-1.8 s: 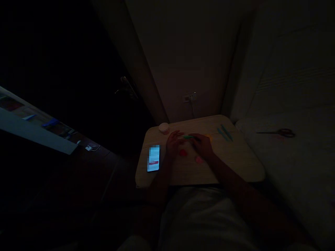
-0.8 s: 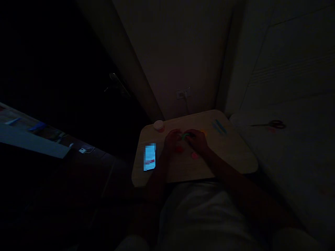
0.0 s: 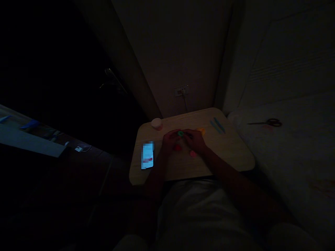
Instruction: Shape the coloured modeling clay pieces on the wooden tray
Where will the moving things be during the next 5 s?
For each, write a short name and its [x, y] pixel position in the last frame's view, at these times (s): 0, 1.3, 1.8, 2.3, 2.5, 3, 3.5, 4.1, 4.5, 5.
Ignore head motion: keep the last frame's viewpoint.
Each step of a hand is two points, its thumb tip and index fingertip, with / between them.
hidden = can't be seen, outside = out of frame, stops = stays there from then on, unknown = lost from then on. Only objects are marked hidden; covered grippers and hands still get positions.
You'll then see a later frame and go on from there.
green modeling clay: [181, 133] [177, 135] [181, 136] [179, 138] [179, 137] [178, 138] [180, 142] [179, 143] [181, 139] [181, 141]
left hand: [181, 137]/[179, 131] [180, 139]/[179, 131] [148, 150]/[148, 147] [171, 180]/[172, 174] [174, 148]/[174, 145] [173, 139]/[179, 139] [177, 142]/[179, 142] [180, 145]/[180, 149] [183, 144]/[180, 138] [182, 144]/[182, 139]
right hand: [183, 135]/[180, 134] [181, 134]/[182, 135] [185, 134]/[187, 134] [183, 136]/[184, 135] [182, 135]/[183, 136] [182, 135]/[182, 135] [183, 140]/[183, 139] [179, 145]/[181, 143] [182, 140]/[183, 138] [184, 140]/[181, 141]

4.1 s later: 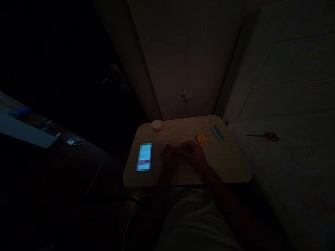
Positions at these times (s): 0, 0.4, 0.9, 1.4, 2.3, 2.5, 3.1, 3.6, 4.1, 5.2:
left hand: [180, 150]/[179, 154] [183, 150]/[180, 143] [182, 149]/[182, 145] [180, 150]/[179, 149] [181, 149]/[179, 141] [183, 150]/[180, 142] [180, 148]/[179, 146] [180, 148]/[177, 146] [180, 148]/[181, 145] [179, 146]/[182, 153]
right hand: [179, 150]/[181, 148] [183, 145]/[183, 144] [184, 145]/[181, 146] [178, 149]/[176, 149] [185, 144]/[182, 143] [186, 145]/[182, 141] [181, 153]/[179, 142] [182, 150]/[180, 145] [182, 149]/[182, 146] [189, 142]/[187, 142]

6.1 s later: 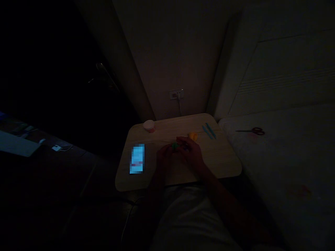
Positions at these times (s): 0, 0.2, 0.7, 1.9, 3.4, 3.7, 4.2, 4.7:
green modeling clay: [174, 146] [177, 147] [175, 148] [176, 146] [177, 153] [177, 150] [175, 146] [175, 147]
left hand: [174, 148]/[175, 145] [181, 154]/[177, 148] [178, 151]/[176, 148] [174, 149]/[174, 148] [177, 151]/[176, 156] [176, 148]/[174, 152] [174, 149]/[172, 147] [174, 149]/[173, 149]
right hand: [177, 147]/[176, 139] [175, 150]/[174, 144] [176, 149]/[173, 146] [177, 148]/[177, 146] [177, 147]/[177, 149] [178, 146]/[177, 146] [177, 148]/[176, 147] [177, 149]/[175, 148]

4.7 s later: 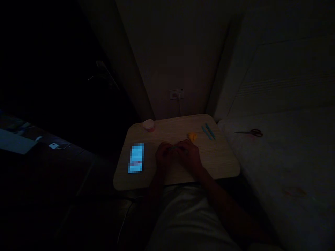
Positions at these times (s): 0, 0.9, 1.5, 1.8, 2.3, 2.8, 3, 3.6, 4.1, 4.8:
right hand: [176, 148]/[174, 148] [178, 146]/[176, 145] [176, 147]/[178, 144] [174, 150]/[172, 148] [177, 150]/[176, 153] [174, 151]/[173, 151] [174, 153]/[175, 153] [175, 150]/[175, 153] [175, 152]/[176, 152] [175, 152]/[178, 157]

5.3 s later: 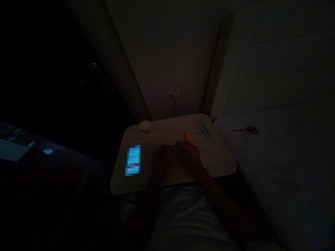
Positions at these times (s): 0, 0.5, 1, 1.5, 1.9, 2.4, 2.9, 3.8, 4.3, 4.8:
left hand: [170, 150]/[171, 148] [171, 151]/[170, 152] [170, 152]/[168, 154] [170, 150]/[170, 149] [171, 151]/[171, 149] [172, 151]/[172, 153] [172, 151]/[170, 153] [172, 151]/[171, 148] [172, 152]/[168, 154] [172, 151]/[171, 149]
right hand: [174, 150]/[172, 149] [173, 151]/[173, 152] [175, 152]/[177, 154] [174, 151]/[173, 150] [173, 150]/[173, 149] [175, 151]/[176, 153] [175, 149]/[174, 151] [174, 149]/[173, 147] [175, 149]/[178, 152] [179, 146]/[176, 146]

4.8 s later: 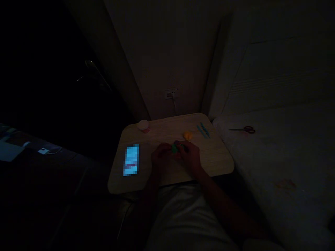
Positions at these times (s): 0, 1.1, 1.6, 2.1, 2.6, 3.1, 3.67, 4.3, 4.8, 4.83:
left hand: [171, 150]/[169, 149] [173, 151]/[169, 146] [170, 151]/[171, 150] [174, 152]/[169, 159] [166, 147]/[163, 146] [170, 150]/[167, 143] [169, 150]/[166, 152] [174, 153]/[174, 150] stops
right hand: [177, 146]/[175, 145] [174, 147]/[169, 147] [170, 153]/[169, 149] [174, 150]/[178, 155] [174, 151]/[175, 148] [176, 152]/[177, 149] [170, 156]/[168, 149] [173, 148]/[175, 149] [176, 147]/[171, 146] [176, 148]/[171, 146]

